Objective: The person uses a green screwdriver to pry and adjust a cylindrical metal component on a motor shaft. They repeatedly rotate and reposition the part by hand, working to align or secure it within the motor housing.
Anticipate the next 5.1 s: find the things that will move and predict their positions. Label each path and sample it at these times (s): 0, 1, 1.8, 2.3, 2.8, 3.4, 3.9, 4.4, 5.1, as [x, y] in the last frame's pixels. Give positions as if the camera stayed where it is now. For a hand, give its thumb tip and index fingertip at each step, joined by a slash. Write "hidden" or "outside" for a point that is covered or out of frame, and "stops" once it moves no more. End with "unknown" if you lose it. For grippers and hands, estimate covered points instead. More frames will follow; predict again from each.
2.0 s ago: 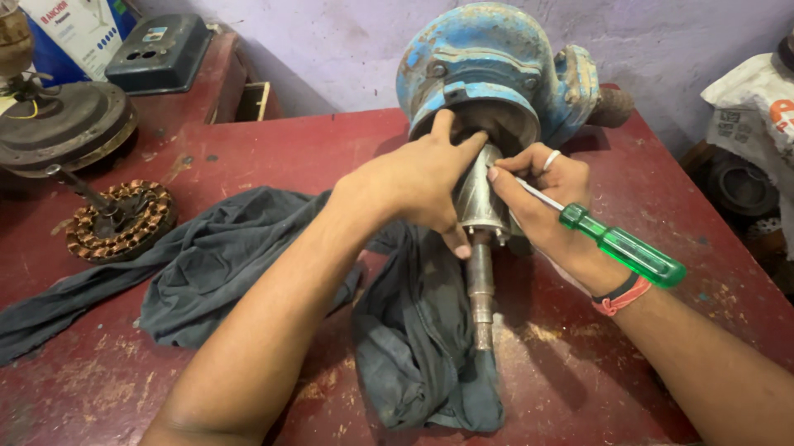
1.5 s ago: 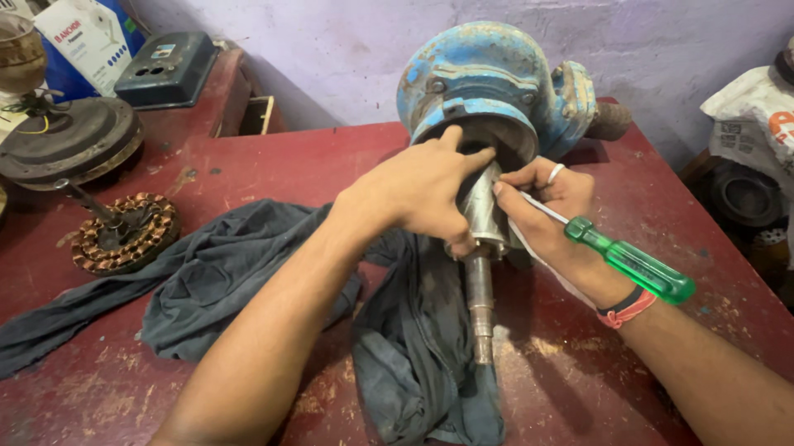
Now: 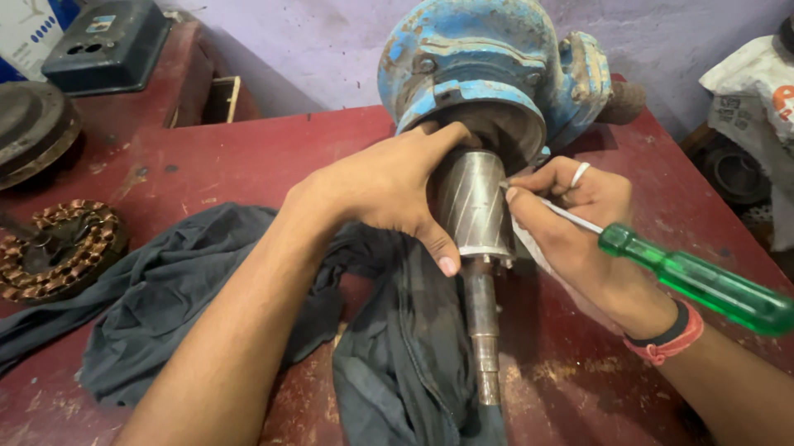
green-handled screwdriver: [645, 254] [664, 254] [659, 244] [655, 230] [661, 239] [658, 242] [658, 246] [651, 229] [634, 190]
left hand: [447, 273]/[474, 142] [435, 247]/[460, 133] [431, 124]/[431, 86] [428, 125]/[431, 85] [431, 125]/[432, 84] [428, 125]/[428, 85] [428, 127]/[428, 88] [446, 128]/[439, 69] [465, 139]/[468, 118]
right hand: [512, 194]/[509, 191] [515, 200]/[518, 200] [514, 210]/[517, 207] [514, 203]/[515, 198] [511, 207]/[513, 204] [511, 196]/[511, 195] [508, 201]/[506, 197] [553, 157]/[553, 155] [639, 152]/[621, 177]

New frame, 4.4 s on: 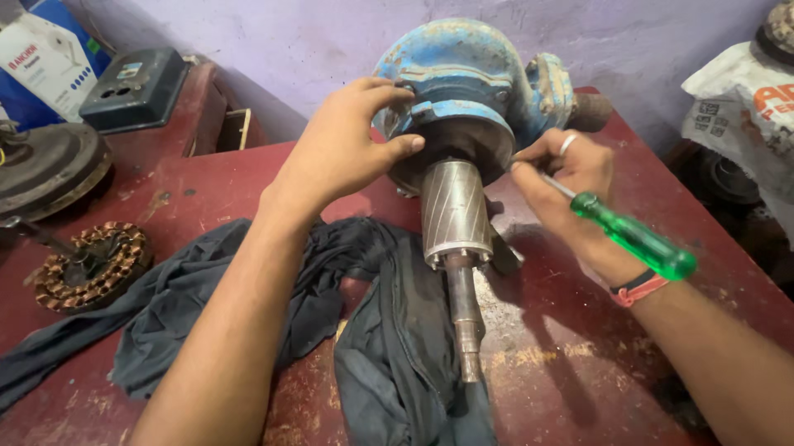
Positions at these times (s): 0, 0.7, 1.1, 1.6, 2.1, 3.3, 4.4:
green-handled screwdriver: [608, 219] [611, 190] [590, 203] [569, 215] [562, 195] stops
dark strip of sandpaper: [502, 253] [502, 253] [502, 253] [502, 253] [500, 241] [458, 194] [457, 189]
left hand: [419, 141]/[410, 92] [433, 150]/[436, 132] [432, 169]/[436, 138] [440, 173]/[438, 140] [434, 181]/[441, 145] [460, 192]/[420, 205] [457, 191]/[422, 200]
right hand: [521, 162]/[521, 159] [611, 154]/[597, 178] [605, 174]/[604, 173] [587, 178]/[583, 183] [498, 260]/[519, 238] [481, 186]/[495, 199] [481, 191]/[508, 215]

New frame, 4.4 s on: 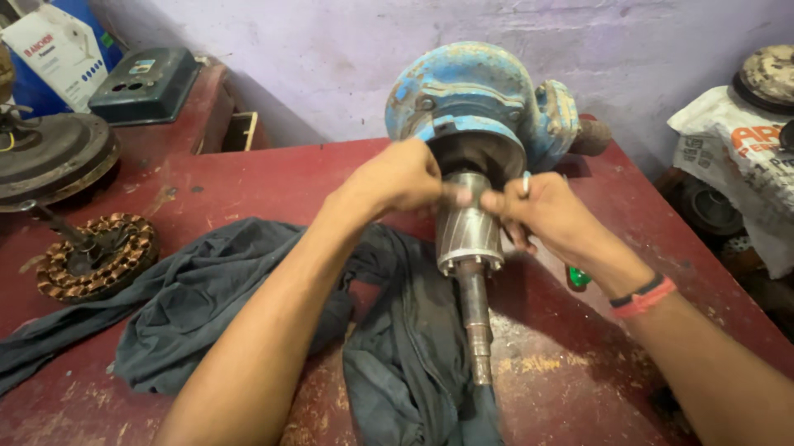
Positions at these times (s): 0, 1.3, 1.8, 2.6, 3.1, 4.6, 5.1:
dark strip of sandpaper: [473, 198] [469, 206] [469, 216] [470, 222] [472, 230] [467, 213] [474, 200]
left hand: [468, 201]/[433, 208] [460, 209]/[427, 214] [452, 218]/[421, 229] [453, 234]/[429, 209] [477, 249]/[430, 255] [466, 207]/[438, 229] [460, 199]/[433, 225]
right hand: [490, 203]/[515, 227] [483, 211]/[510, 232] [480, 211]/[506, 232] [476, 231]/[484, 249] [479, 215]/[496, 248] [477, 210]/[496, 242] [481, 195]/[504, 228]

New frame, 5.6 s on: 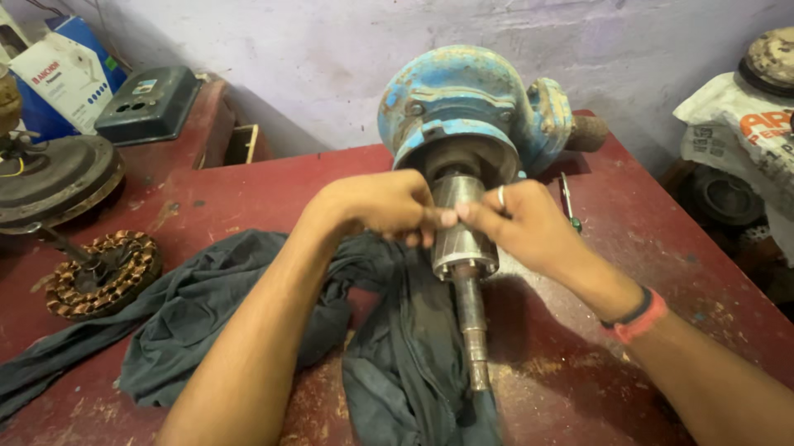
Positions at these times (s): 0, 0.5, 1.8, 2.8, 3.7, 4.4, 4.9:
dark strip of sandpaper: [457, 219] [455, 220] [445, 215] [457, 196] [460, 234] [452, 226] [461, 219]
left hand: [461, 222]/[424, 245] [449, 220]/[428, 239] [440, 217]/[425, 237] [454, 180]/[431, 209] [452, 216]/[427, 235] [442, 208]/[422, 230] [461, 203]/[428, 243]
right hand: [467, 210]/[485, 240] [464, 208]/[486, 234] [453, 202]/[484, 223] [472, 187]/[504, 206] [463, 201]/[503, 219] [458, 197]/[495, 218] [466, 201]/[504, 220]

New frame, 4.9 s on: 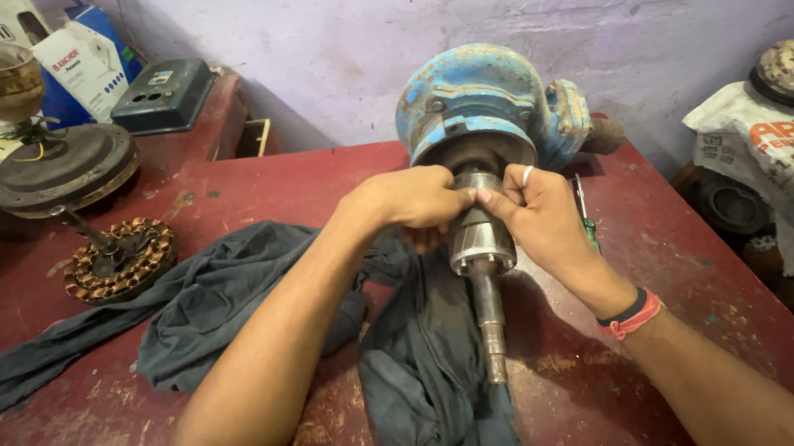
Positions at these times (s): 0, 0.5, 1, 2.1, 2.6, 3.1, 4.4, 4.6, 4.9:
cylindrical metal rotor with shaft: [480, 229] [483, 226] [482, 224] [484, 228] [499, 208] [521, 211] [509, 222] [518, 223] [516, 221]
dark strip of sandpaper: [475, 212] [496, 218] [478, 191] [461, 217] [495, 220] [482, 154] [462, 176] [475, 172] [472, 180]
left hand: [475, 196]/[441, 236] [505, 199]/[439, 230] [494, 177]/[456, 224] [482, 199]/[472, 225] [541, 210]/[446, 162] [560, 199]/[488, 143] [551, 241]/[461, 221] [589, 272]/[488, 176] [603, 297]/[489, 184]
right hand: [481, 194]/[518, 213] [518, 171]/[520, 205] [526, 167]/[529, 197] [556, 147]/[560, 176] [548, 153]/[557, 178] [536, 165]/[541, 187] [533, 177]/[529, 196] [530, 181]/[526, 195] [528, 176]/[524, 193]

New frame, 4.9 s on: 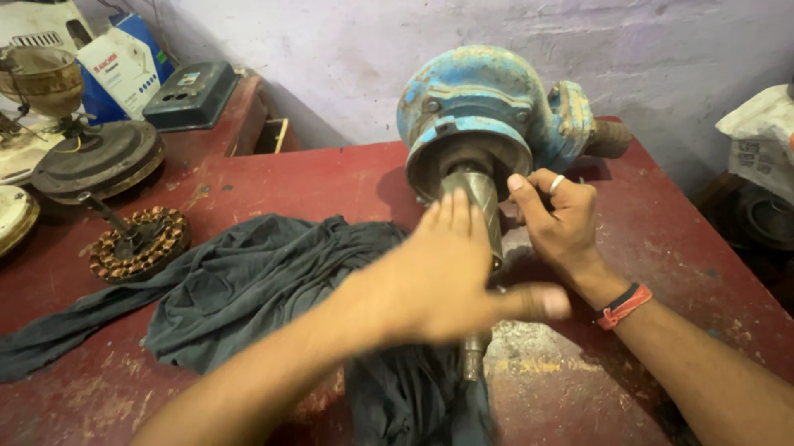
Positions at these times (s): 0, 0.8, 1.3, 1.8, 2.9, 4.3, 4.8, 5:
cylindrical metal rotor with shaft: [481, 218] [469, 228] [469, 226] [469, 224] [467, 226] [467, 226] [473, 221] [468, 206]
dark strip of sandpaper: [451, 179] [449, 196] [437, 190] [464, 222] [461, 197] [458, 195] [482, 228] [499, 229]
left hand: [563, 297]/[470, 184] [464, 210]/[444, 179] [473, 209]/[429, 197] [482, 237]/[416, 194] [457, 207]/[438, 214] [462, 196]/[436, 198] [480, 239]/[437, 207] [520, 301]/[456, 221]
right hand: [515, 179]/[513, 196] [514, 179]/[512, 203] [505, 181]/[503, 201] [503, 181]/[503, 200] [501, 183]/[504, 204] stops

